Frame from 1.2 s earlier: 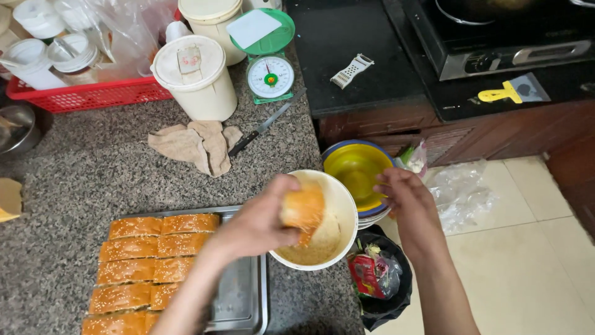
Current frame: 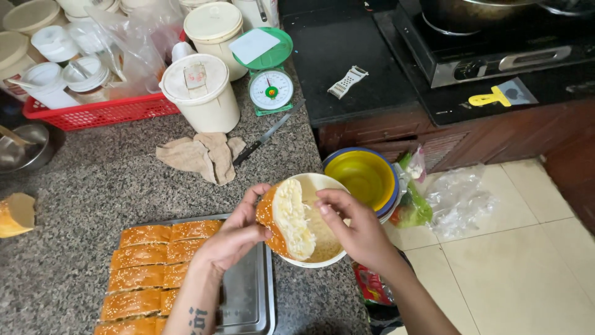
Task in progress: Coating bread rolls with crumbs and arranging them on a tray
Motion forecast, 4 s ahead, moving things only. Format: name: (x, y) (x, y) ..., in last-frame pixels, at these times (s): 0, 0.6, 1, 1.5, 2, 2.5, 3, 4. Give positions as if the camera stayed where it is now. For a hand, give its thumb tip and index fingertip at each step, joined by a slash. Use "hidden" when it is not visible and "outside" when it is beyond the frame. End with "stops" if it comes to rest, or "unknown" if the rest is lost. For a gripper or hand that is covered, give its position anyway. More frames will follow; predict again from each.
sesame bread roll with open cut side: (286, 220) (273, 224) (272, 235) (250, 209) (230, 189) (218, 186) (231, 232) (238, 243)
left hand: (270, 237)/(274, 193) (252, 244)/(256, 195) (260, 254)/(262, 205) (235, 231)/(232, 180) (222, 211)/(204, 171) (213, 211)/(190, 188) (229, 267)/(239, 257) (92, 280)/(113, 264)
right hand: (323, 211)/(317, 195) (323, 224)/(317, 214) (278, 239)/(278, 237) (326, 224)/(326, 221) (285, 228)/(298, 189) (258, 186)/(264, 166) (234, 213)/(233, 209) (204, 184)/(204, 187)

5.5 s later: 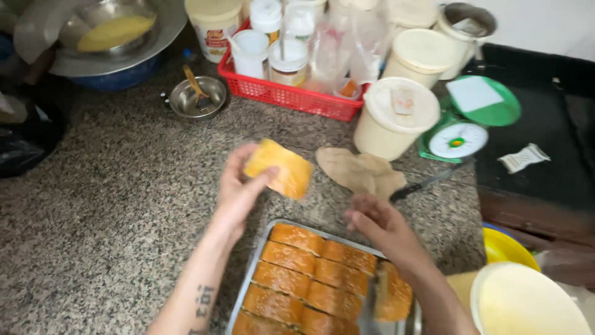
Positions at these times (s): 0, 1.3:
golden sesame bread roll piece: (280, 169) (548, 261)
left hand: (273, 174)/(254, 149) (564, 282)/(516, 205)
right hand: (356, 217)/(352, 203) outside

